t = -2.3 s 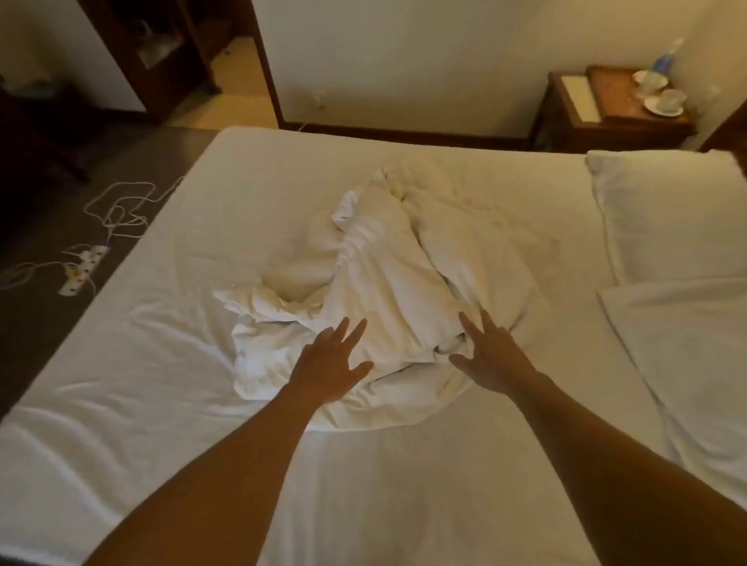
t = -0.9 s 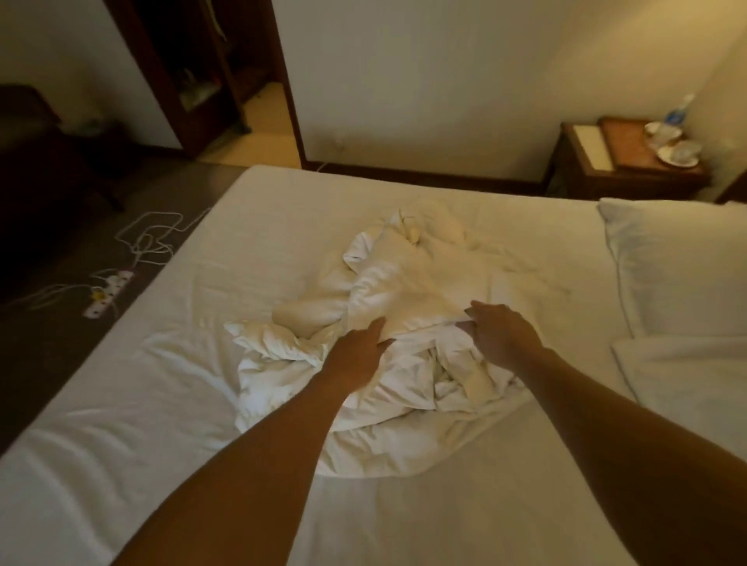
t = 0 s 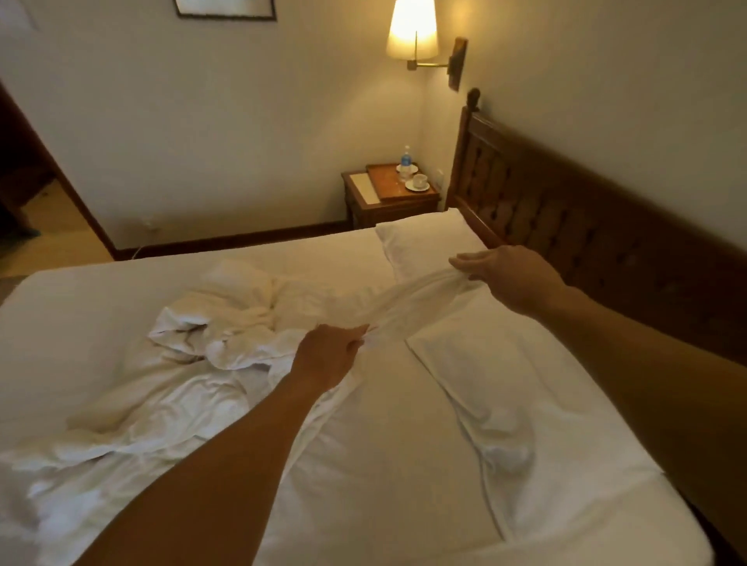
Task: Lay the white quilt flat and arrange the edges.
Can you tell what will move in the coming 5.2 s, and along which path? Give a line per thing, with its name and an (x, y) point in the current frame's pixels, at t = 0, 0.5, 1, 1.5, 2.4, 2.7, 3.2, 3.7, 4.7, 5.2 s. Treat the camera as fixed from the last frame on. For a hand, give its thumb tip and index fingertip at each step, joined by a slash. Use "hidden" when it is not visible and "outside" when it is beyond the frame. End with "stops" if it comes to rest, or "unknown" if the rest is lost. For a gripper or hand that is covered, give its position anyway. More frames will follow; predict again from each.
white quilt: (228, 356) (410, 347) (487, 354) (509, 412) (459, 371) (460, 363) (483, 353) (546, 353) (478, 334) (432, 338)
left hand: (361, 337)/(369, 319) (532, 334)/(536, 310) (608, 441)/(620, 417) (667, 565)/(694, 551) (546, 383)/(545, 371) (531, 414)/(539, 393) (538, 384)/(540, 385) (587, 289)/(586, 289) (531, 331)/(524, 329) (476, 328)/(469, 327)
right hand: (483, 271)/(445, 255) (656, 307)/(615, 289) (726, 453)/(697, 425) outside (592, 416)/(598, 402) (584, 418)/(582, 418) (612, 381)/(616, 377) (642, 364)/(644, 327) (584, 343)/(584, 341) (531, 344)/(525, 343)

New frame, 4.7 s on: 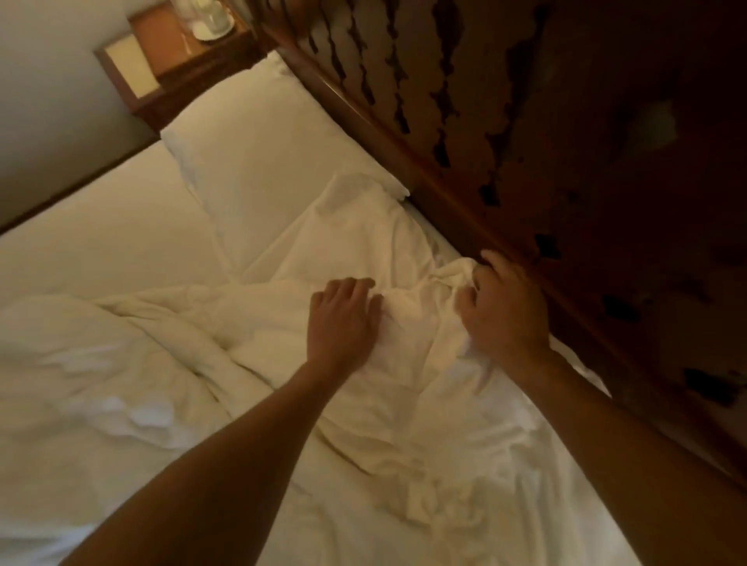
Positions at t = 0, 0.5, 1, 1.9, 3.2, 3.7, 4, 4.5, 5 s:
white quilt: (245, 373) (193, 384) (167, 400) (185, 398) (220, 340) (189, 352) (152, 381) (108, 404) (91, 428)
left hand: (376, 296)/(370, 288) (286, 316)/(284, 311) (309, 386)/(291, 391) (268, 296)/(290, 285) (259, 96)/(260, 99) (271, 349)/(243, 328) (247, 374)/(219, 356) (184, 393)/(176, 394) (202, 395)/(200, 403)
right hand: (474, 290)/(478, 278) (387, 315)/(383, 306) (367, 369)/(381, 344) (324, 240)/(328, 253) (392, 185)/(396, 191) (386, 359)/(401, 335) (377, 361)/(382, 317) (315, 433)/(310, 422) (286, 431)/(272, 392)

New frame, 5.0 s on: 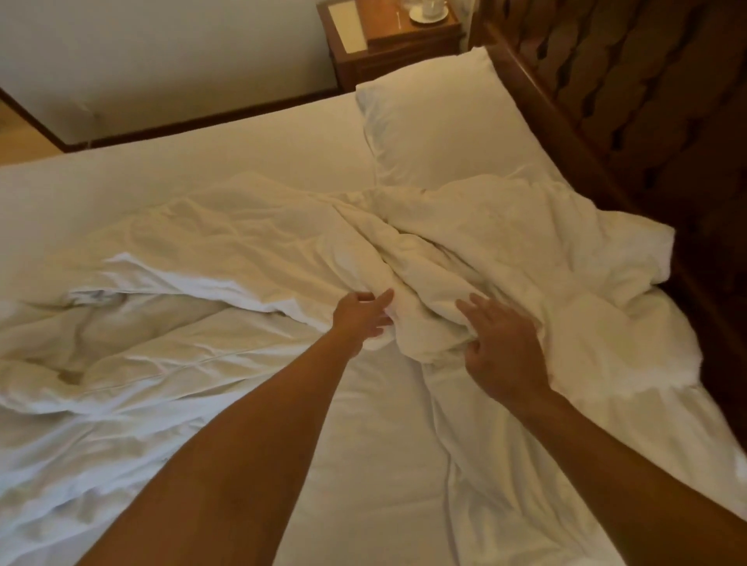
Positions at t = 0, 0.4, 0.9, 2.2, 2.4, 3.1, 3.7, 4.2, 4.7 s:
white quilt: (321, 280) (282, 302) (245, 333) (63, 557) (112, 550) (210, 534) (297, 465) (369, 415) (438, 466)
left hand: (394, 293)/(379, 301) (411, 419)/(403, 413) (231, 364)/(239, 370) outside outside outside outside outside/(343, 564) outside
right hand: (477, 341)/(460, 311) (348, 333)/(367, 295) (322, 390)/(305, 387) outside outside/(232, 555) outside outside (627, 555)/(564, 501) outside

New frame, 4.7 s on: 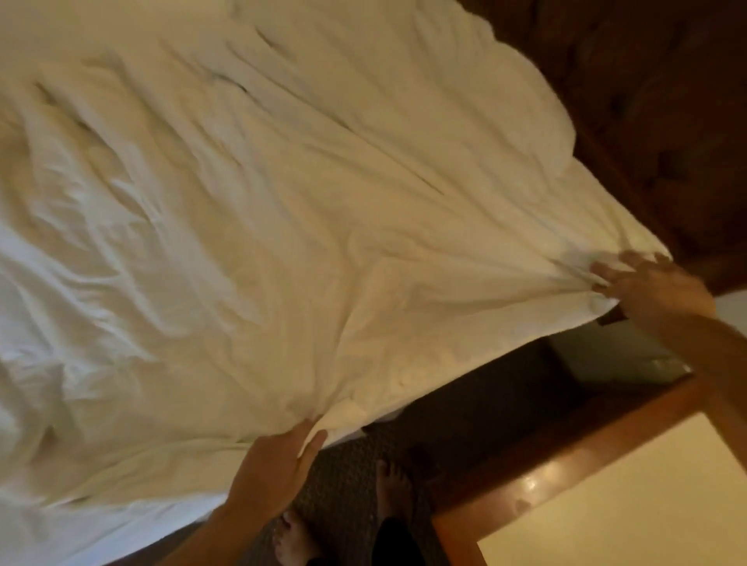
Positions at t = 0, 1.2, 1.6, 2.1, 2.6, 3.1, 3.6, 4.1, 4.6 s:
white quilt: (292, 210) (272, 254) (199, 308) (190, 353) (213, 377) (179, 431) (161, 463) (165, 476) (144, 481)
left hand: (323, 431)/(317, 426) (337, 421)/(301, 367) (211, 485)/(158, 444) (219, 493)/(163, 451) (186, 491)/(160, 453) (64, 521)/(67, 517) outside/(37, 556) outside outside
right hand: (618, 302)/(596, 261) (462, 350)/(490, 310) (294, 442)/(319, 392) (295, 431)/(315, 393) (321, 467)/(319, 451) (296, 507)/(291, 501) (291, 516)/(287, 520) (279, 526)/(286, 512) (166, 545)/(176, 541)

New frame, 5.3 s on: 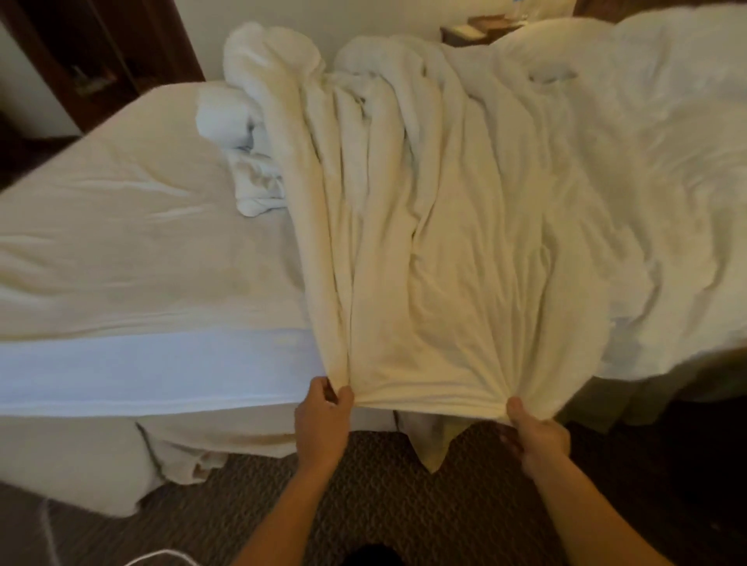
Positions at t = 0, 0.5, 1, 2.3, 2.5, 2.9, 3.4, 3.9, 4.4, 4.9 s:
white quilt: (502, 210) (492, 200) (445, 188) (374, 165) (360, 180) (324, 220) (294, 224) (261, 231) (195, 223) (192, 213)
left hand: (346, 389)/(340, 397) (311, 286)/(296, 281) (248, 275)/(242, 268) (202, 168)/(199, 153) (149, 220)/(155, 201) (97, 324)/(86, 311) (61, 330)/(58, 307) (46, 343)/(48, 337) (50, 269)/(62, 266) (116, 234)/(125, 225)
right hand: (508, 399)/(514, 413) (401, 379)/(407, 343) (308, 258)/(319, 212) (285, 288)/(274, 252) (264, 308)/(246, 269) (232, 393)/(196, 351) (232, 409)/(213, 364) (176, 433)/(188, 376) (28, 312)/(82, 270) (106, 288)/(129, 255)

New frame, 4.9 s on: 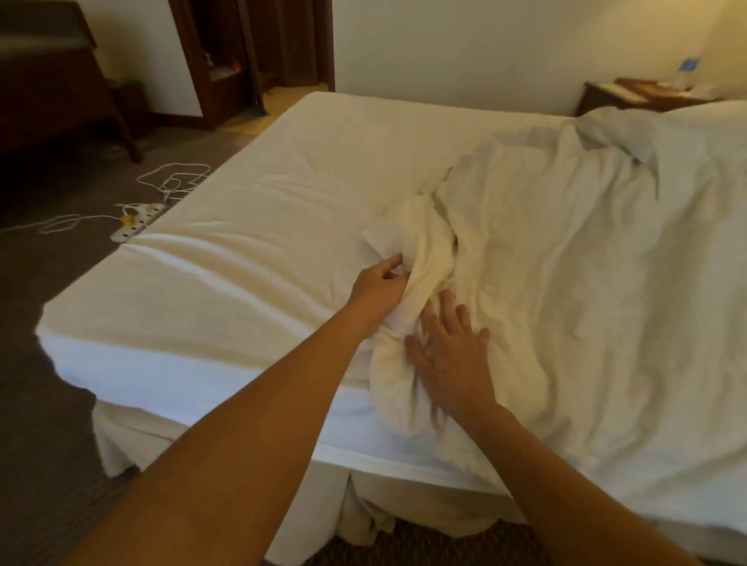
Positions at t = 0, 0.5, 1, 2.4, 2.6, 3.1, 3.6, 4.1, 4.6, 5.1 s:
white quilt: (595, 292) (562, 293) (499, 297) (312, 284) (323, 293) (356, 301) (362, 308) (364, 318) (366, 315) (433, 317)
left hand: (411, 272)/(401, 258) (268, 200)/(265, 197) (210, 284)/(197, 280) (88, 283)/(68, 270) (94, 316)/(70, 300) (88, 358)/(42, 347) (117, 382)/(57, 352) (140, 413)/(75, 375) (71, 359)/(7, 331) (102, 365)/(25, 342)
right hand: (410, 335)/(425, 298) (357, 308)/(347, 291) (372, 322)/(368, 291) (155, 415)/(137, 358) (188, 412)/(154, 362) (223, 435)/(246, 407) (275, 403)/(300, 392) (285, 439)/(297, 438) (311, 436)/(321, 422) (329, 463)/(335, 448)

